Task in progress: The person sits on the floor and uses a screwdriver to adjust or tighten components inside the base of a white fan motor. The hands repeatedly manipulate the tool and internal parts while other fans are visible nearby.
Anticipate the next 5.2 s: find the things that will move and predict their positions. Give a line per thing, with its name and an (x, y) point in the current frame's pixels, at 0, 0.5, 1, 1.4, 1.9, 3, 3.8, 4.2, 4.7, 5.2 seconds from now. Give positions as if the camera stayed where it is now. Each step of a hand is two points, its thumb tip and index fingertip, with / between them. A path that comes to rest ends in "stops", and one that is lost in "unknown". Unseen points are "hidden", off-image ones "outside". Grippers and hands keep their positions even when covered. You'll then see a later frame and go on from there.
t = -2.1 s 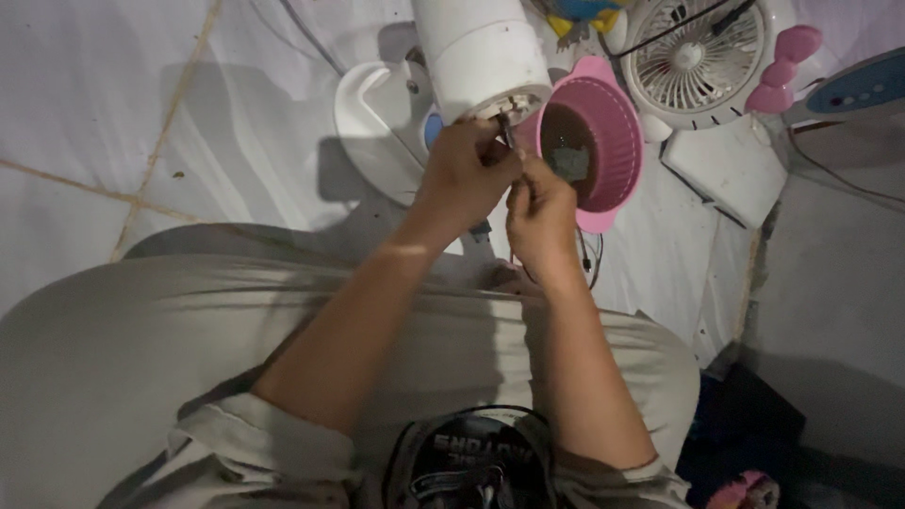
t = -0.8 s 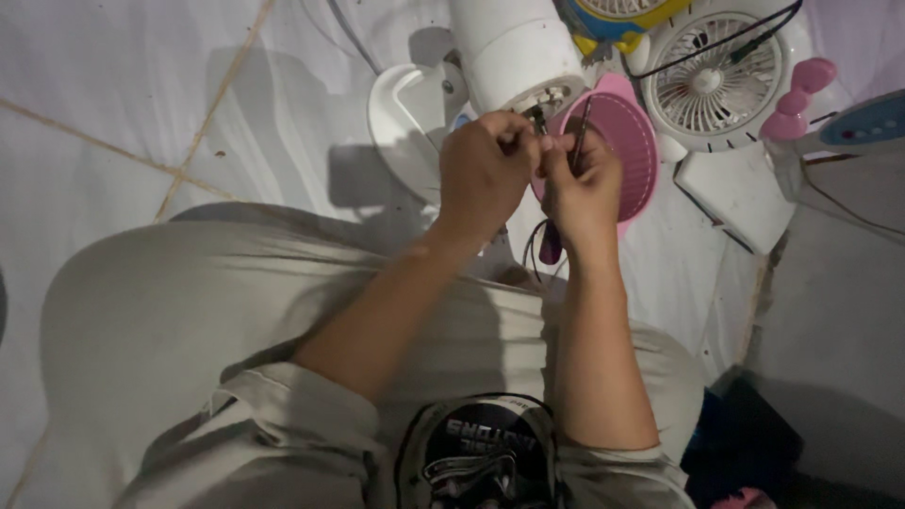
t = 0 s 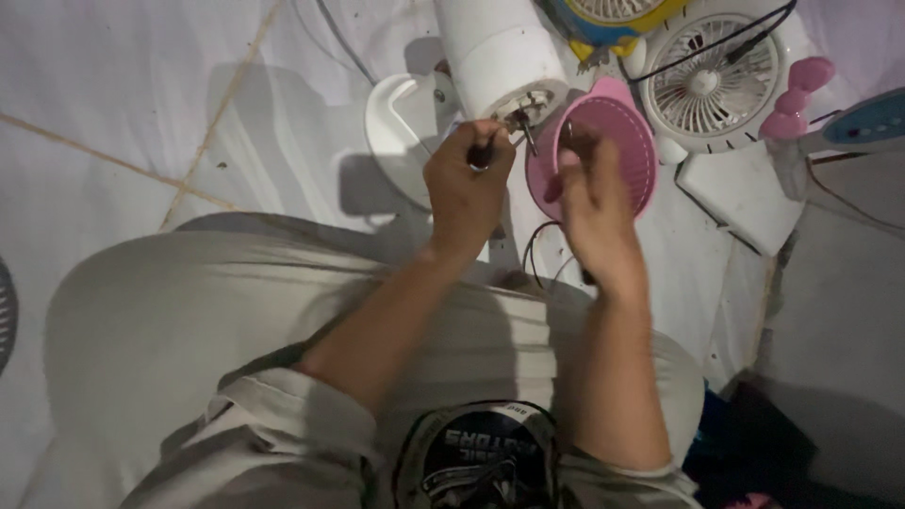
purple-handled screwdriver: (581, 219) (589, 182) (575, 178) (566, 185) (759, 212) (593, 175) (581, 217) (605, 196) (600, 176) (609, 187)
left hand: (504, 135)/(501, 129) (526, 138)/(520, 129) (536, 141)/(526, 131) (553, 145)/(548, 149) (551, 148)/(550, 154) (550, 148)/(537, 144) (548, 146)/(541, 148) (546, 145)/(528, 139) (546, 147)/(532, 131) (547, 146)/(531, 128)
right hand: (561, 151)/(566, 135) (564, 179)/(555, 123) (551, 154)/(538, 111) (554, 150)/(552, 123) (793, 138)/(779, 117) (573, 171)/(538, 123) (575, 155)/(568, 121) (561, 168)/(545, 110) (580, 165)/(535, 120) (594, 172)/(578, 113)

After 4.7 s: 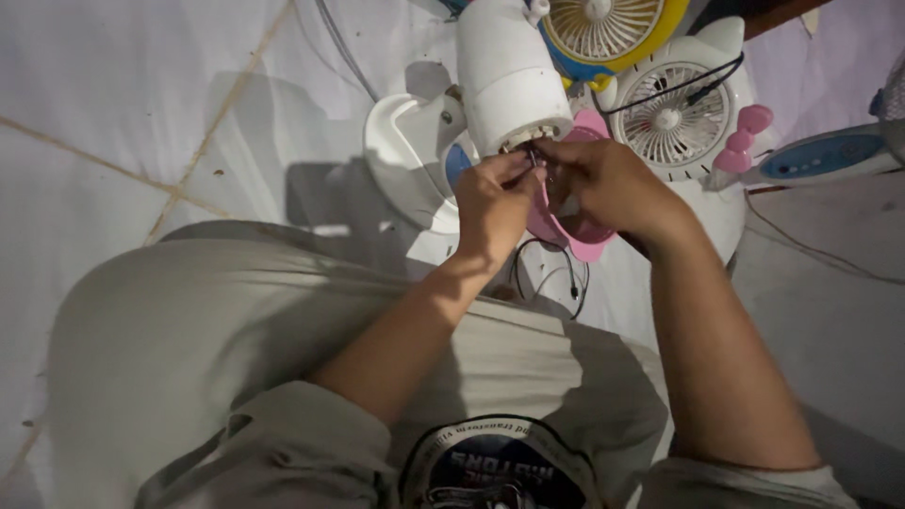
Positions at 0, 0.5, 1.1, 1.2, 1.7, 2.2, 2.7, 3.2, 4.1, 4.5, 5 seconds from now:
purple-handled screwdriver: (594, 202) (603, 212) (604, 227) (606, 227) (577, 236) (571, 208) (597, 232) (609, 233) (561, 239) (608, 241) (604, 224)
left hand: (542, 172)/(527, 156) (543, 172)/(526, 154) (544, 171)/(534, 153) (544, 171)/(533, 151) (546, 168)/(536, 149) (548, 169)/(539, 155) (549, 168)/(549, 156) (547, 170)/(547, 160) (551, 167)/(553, 162) (546, 170)/(542, 163) (543, 168)/(541, 168)
right hand: (575, 191)/(533, 147) (588, 198)/(575, 143) (567, 185)/(538, 146) (568, 187)/(537, 152) (552, 171)/(544, 140) (565, 180)/(569, 147) (572, 188)/(560, 152) (567, 187)/(541, 152) (558, 180)/(558, 149) (579, 186)/(570, 147) (561, 182)/(535, 152)

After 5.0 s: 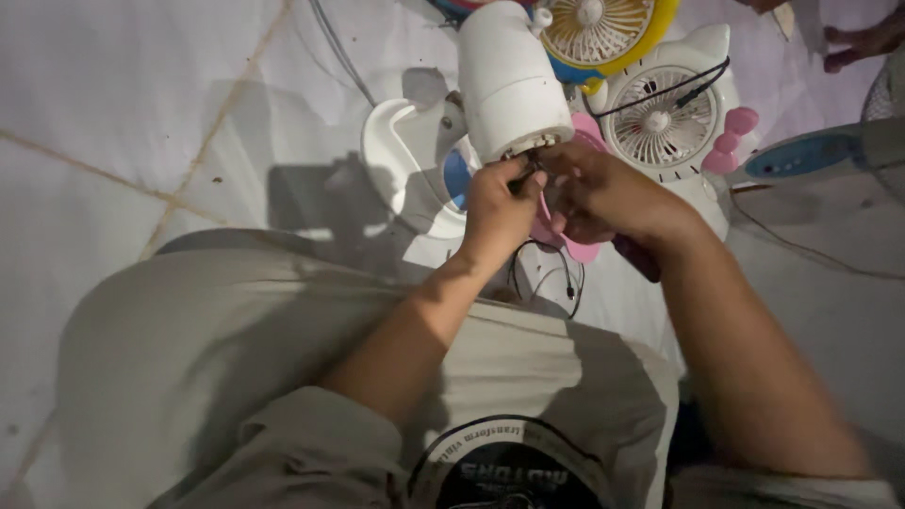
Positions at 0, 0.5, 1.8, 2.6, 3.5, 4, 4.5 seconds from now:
purple-handled screwdriver: (605, 229) (584, 238) (602, 254) (602, 210) (630, 220) (558, 246) (548, 247)
right hand: (562, 189)/(534, 159) (541, 175)/(535, 165) (585, 208)/(567, 172) (572, 187)/(552, 153) (578, 179)/(552, 165) (552, 181)/(546, 156) (548, 175)/(551, 147)

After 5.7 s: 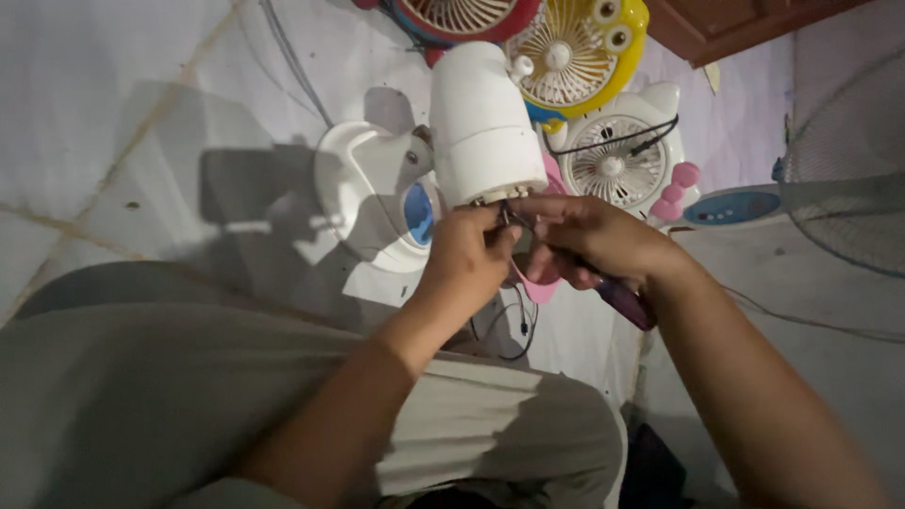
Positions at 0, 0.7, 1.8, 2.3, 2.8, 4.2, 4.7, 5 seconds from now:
purple-handled screwdriver: (597, 280) (551, 290) (586, 282) (565, 289) (590, 303) (607, 211) (604, 203) (613, 213)
left hand: (515, 228)/(510, 224) (512, 221)/(509, 225) (512, 226)/(507, 217) (517, 226)/(507, 212) (511, 228)/(497, 221) (511, 233)/(499, 217) (512, 236)/(499, 212) (512, 235)/(491, 207)
right hand: (539, 230)/(508, 208) (521, 221)/(507, 207) (533, 231)/(504, 201) (533, 231)/(515, 196) (579, 260)/(574, 222) (551, 203)/(540, 203) (554, 197)/(542, 201) (561, 203)/(545, 204)

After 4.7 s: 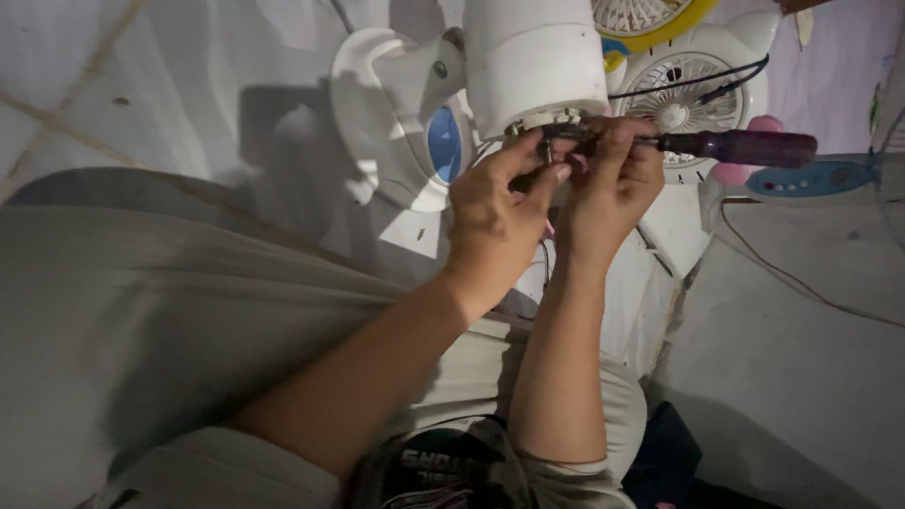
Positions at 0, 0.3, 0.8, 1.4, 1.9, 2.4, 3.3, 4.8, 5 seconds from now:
purple-handled screwdriver: (686, 144) (695, 158) (691, 153) (679, 157) (680, 159) (687, 153) (669, 147) (668, 149) (664, 161)
right hand: (623, 130)/(605, 136) (630, 139)/(608, 140) (613, 132)/(596, 135) (621, 133)/(597, 135) (624, 136)/(600, 137) (627, 137)/(602, 140) (626, 133)/(597, 139) stops

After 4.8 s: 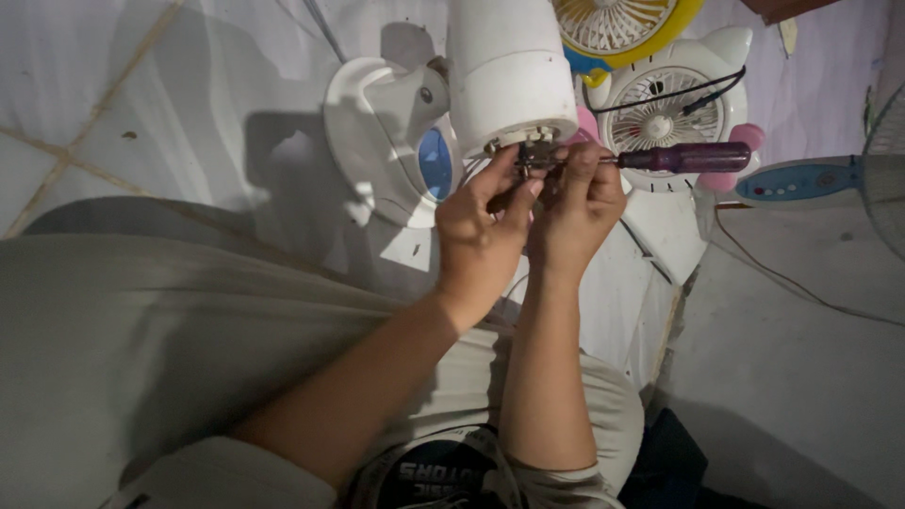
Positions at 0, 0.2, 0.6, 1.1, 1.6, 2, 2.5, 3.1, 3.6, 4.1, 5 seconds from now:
purple-handled screwdriver: (643, 160) (641, 171) (643, 163) (632, 179) (644, 157) (614, 247) (653, 278) (647, 278) (552, 289) (526, 227) (592, 282)
left hand: (534, 188)/(517, 150) (536, 184)/(521, 151) (532, 185)/(522, 152) (534, 185)/(514, 160) (530, 187)/(511, 166) (533, 183)/(519, 158) (524, 181)/(540, 175) (394, 151)/(416, 89) (479, 155)/(495, 156) (446, 206)/(440, 205) (528, 206)/(527, 186)
right hand: (591, 148)/(566, 157) (595, 150)/(570, 154) (597, 156)/(570, 162) (600, 161)/(575, 159) (598, 151)/(569, 160) (594, 196)/(594, 172) (635, 278)/(602, 210) (613, 292)/(635, 236) (604, 244)/(557, 222) (500, 202)/(503, 194) (558, 240)/(538, 179)

